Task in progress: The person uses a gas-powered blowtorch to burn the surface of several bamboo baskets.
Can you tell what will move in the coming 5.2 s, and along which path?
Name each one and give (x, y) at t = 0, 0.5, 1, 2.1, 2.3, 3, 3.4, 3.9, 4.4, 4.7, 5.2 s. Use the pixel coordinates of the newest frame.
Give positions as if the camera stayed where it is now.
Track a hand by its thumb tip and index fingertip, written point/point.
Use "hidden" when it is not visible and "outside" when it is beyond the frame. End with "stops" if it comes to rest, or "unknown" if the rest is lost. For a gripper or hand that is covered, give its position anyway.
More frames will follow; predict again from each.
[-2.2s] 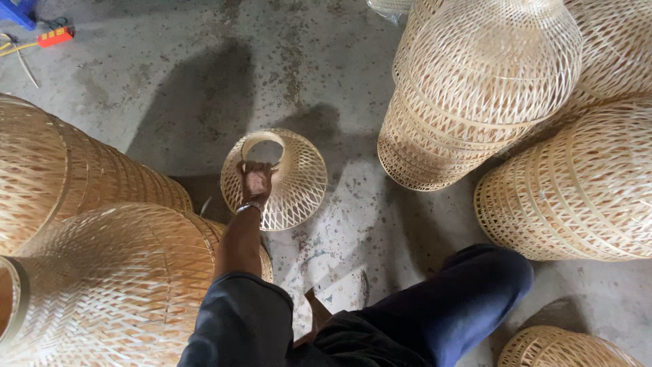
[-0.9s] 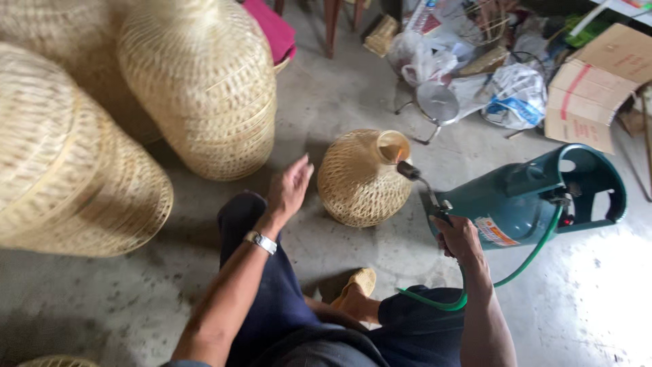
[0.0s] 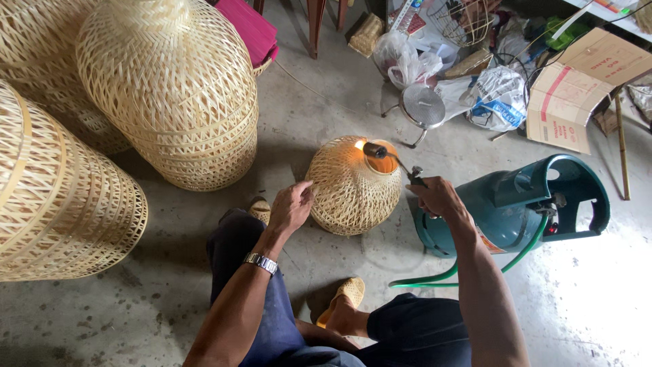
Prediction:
gas blowtorch with green hose: (410, 175) (411, 178) (423, 190) (405, 171) (410, 189) (437, 205) (442, 187) (438, 188) (433, 181) (382, 204) (372, 231)
woven bamboo basket: (354, 180) (354, 180) (354, 180) (354, 180) (354, 180) (354, 180) (351, 193) (352, 199) (338, 124) (328, 90) (309, 109)
left hand: (315, 191)/(310, 182) (316, 191)/(310, 182) (314, 192)/(309, 184) (317, 197)/(310, 188) (317, 197)/(313, 189) (345, 212)/(342, 206) (372, 194)/(368, 188) (365, 194)/(359, 193) (321, 130)/(309, 134) (289, 111)/(293, 119) (264, 122)/(269, 136)
right hand: (411, 186)/(419, 200) (415, 191)/(425, 203) (429, 204)/(439, 218) (409, 181)/(418, 192) (417, 201)/(426, 213) (439, 225)/(440, 234) (443, 211)/(436, 214) (431, 212)/(431, 216) (430, 214)/(430, 205) (383, 243)/(388, 229) (367, 273)/(377, 257)

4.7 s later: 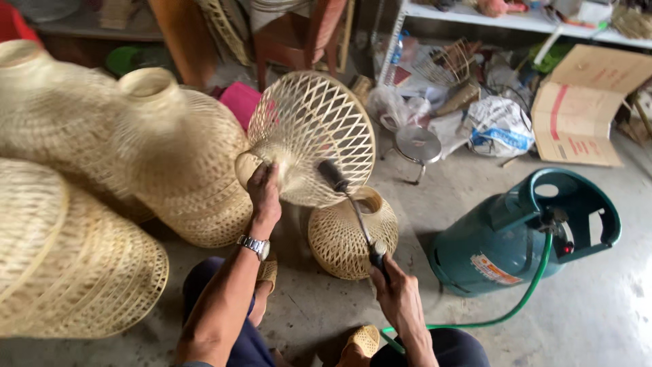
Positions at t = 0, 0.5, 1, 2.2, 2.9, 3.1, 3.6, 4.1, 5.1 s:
gas blowtorch with green hose: (367, 234) (360, 261) (373, 263) (365, 270) (368, 273) (382, 266) (381, 270) (389, 265) (397, 246)
woven bamboo basket: (308, 141) (295, 159) (286, 175) (290, 189) (294, 194) (297, 188) (288, 169) (288, 164) (282, 177)
left hand: (275, 163)/(281, 170) (256, 176)/(263, 187) (244, 185)/(250, 196) (254, 196)/(262, 196) (263, 202)/(269, 202) (267, 203)/(272, 199) (278, 208)/(275, 210) (278, 212)/(272, 210) (268, 221)/(273, 215)
right hand: (371, 271)/(377, 258) (360, 302)/(369, 286) (375, 304)/(380, 296) (377, 309)/(382, 294) (380, 311)/(384, 294) (385, 308)/(389, 298) (384, 309)/(390, 294) (392, 303)/(391, 302) (410, 282)/(416, 270)

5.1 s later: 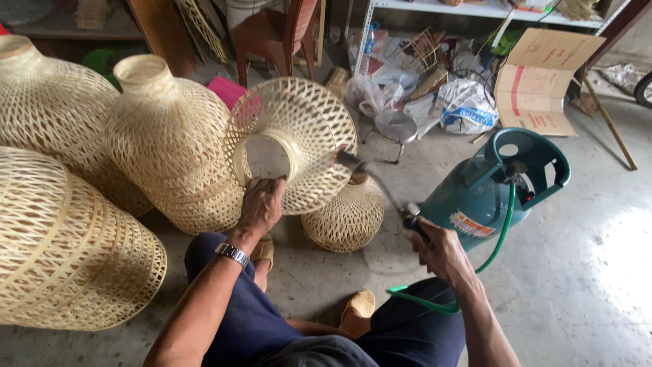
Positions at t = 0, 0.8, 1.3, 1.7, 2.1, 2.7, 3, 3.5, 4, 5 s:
gas blowtorch with green hose: (395, 205) (416, 195) (444, 149) (422, 143) (407, 153) (417, 195) (395, 204) (402, 198) (411, 194) (403, 203)
woven bamboo basket: (289, 146) (298, 153) (340, 169) (356, 192) (347, 189) (303, 125) (295, 118) (294, 115) (289, 109) (294, 104)
left hand: (277, 187)/(281, 181) (273, 181)/(277, 181) (291, 214)/(289, 217) (314, 243)/(303, 215) (289, 218)/(294, 215) (269, 172)/(269, 166) (271, 166)/(270, 161) (275, 169)/(274, 172) (274, 166)/(272, 168) (279, 172)/(274, 172)
right hand: (408, 234)/(412, 226) (429, 220)/(433, 226) (438, 171)/(433, 177) (417, 165)/(412, 173) (406, 181)/(407, 184) (417, 233)/(428, 232) (399, 237)/(407, 229) (409, 230)/(414, 217) (418, 225)/(422, 212) (411, 236)/(418, 224)

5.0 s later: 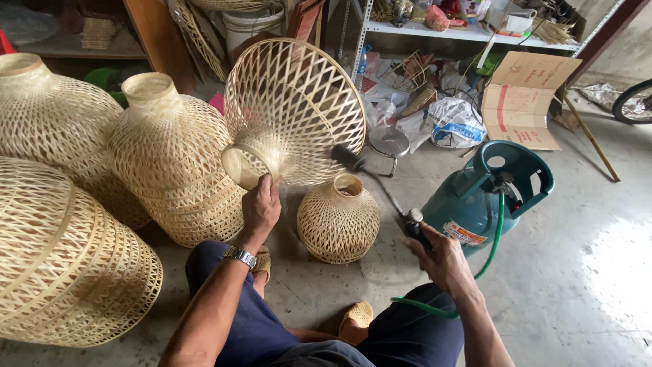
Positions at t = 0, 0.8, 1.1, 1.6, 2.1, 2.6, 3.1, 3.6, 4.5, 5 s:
gas blowtorch with green hose: (398, 209) (397, 213) (402, 209) (395, 204) (418, 189) (420, 163) (408, 158) (414, 207) (396, 207) (379, 212)
woven bamboo basket: (290, 116) (294, 124) (291, 128) (297, 134) (317, 153) (346, 201) (345, 190) (297, 137) (287, 133) (286, 128)
left hand: (276, 183)/(272, 182) (277, 182)/(276, 178) (276, 181)/(275, 181) (278, 186)/(282, 183) (288, 204)/(292, 200) (294, 260)/(300, 248) (293, 227)/(298, 222) (264, 184)/(266, 179) stops
right hand: (407, 241)/(413, 229) (404, 246)/(408, 235) (407, 241)/(412, 228) (402, 233)/(406, 220) (416, 220)/(418, 210) (416, 182)/(414, 186) (401, 186)/(404, 191) (415, 237)/(425, 236) (398, 235)/(405, 227) (386, 244)/(388, 230)

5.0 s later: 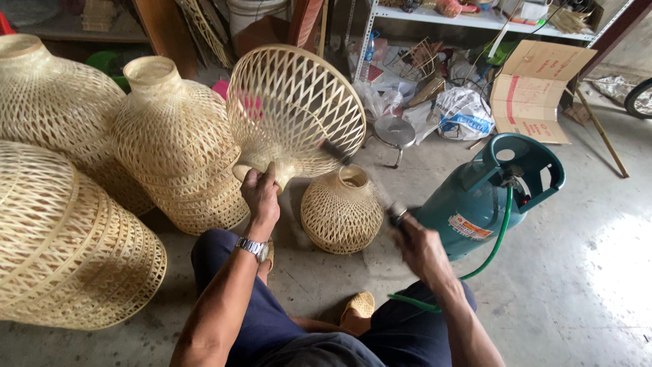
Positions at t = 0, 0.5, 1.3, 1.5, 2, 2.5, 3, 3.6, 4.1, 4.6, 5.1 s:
gas blowtorch with green hose: (386, 202) (400, 196) (381, 196) (371, 202) (387, 202) (415, 182) (434, 146) (405, 155) (430, 192) (405, 198) (369, 208)
woven bamboo basket: (293, 116) (295, 116) (296, 113) (294, 116) (303, 115) (301, 126) (343, 168) (352, 192) (312, 142) (299, 118) (295, 117)
left hand: (270, 168)/(270, 171) (276, 166)/(275, 175) (280, 170)/(274, 180) (279, 177)/(277, 166) (282, 180)/(287, 168) (280, 185)/(282, 182) (293, 225)/(299, 216) (290, 214)/(303, 217) (272, 183)/(277, 181) (266, 167)/(267, 161) (270, 168)/(271, 164)
right hand: (392, 233)/(394, 220) (408, 226)/(411, 220) (387, 231)/(391, 216) (389, 233)/(391, 213) (406, 233)/(406, 220) (424, 211)/(425, 204) (425, 167)/(425, 174) (402, 177)/(400, 185) (430, 217)/(435, 225) (408, 231)/(412, 222) (386, 236)/(389, 220)

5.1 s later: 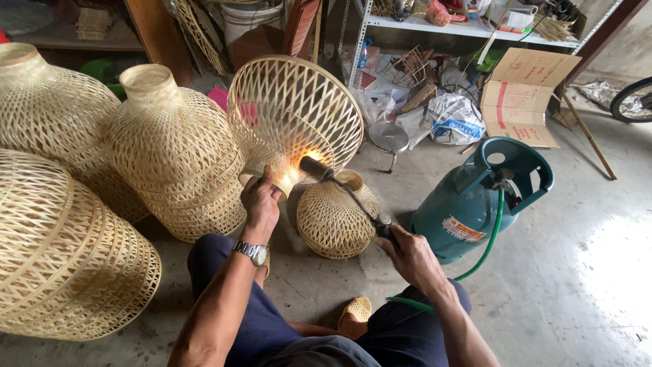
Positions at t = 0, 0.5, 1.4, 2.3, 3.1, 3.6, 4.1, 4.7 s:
gas blowtorch with green hose: (367, 212) (397, 193) (405, 195) (397, 186) (387, 186) (387, 193) (404, 198) (407, 166)
woven bamboo basket: (292, 122) (293, 117) (288, 112) (301, 129) (285, 159) (271, 169) (296, 159) (299, 155)
left hand: (268, 173)/(268, 169) (273, 171)/(273, 181) (273, 174)/(271, 174) (276, 180)/(278, 178) (286, 190)/(293, 180) (285, 195)/(286, 189) (271, 192)/(275, 183) (267, 203)/(277, 193)
right hand: (384, 240)/(387, 224) (408, 224)/(411, 217) (412, 225)/(413, 219) (409, 216)/(408, 206) (409, 215)/(410, 203) (400, 225)/(407, 205) (422, 227)/(426, 219) (425, 188)/(422, 179)

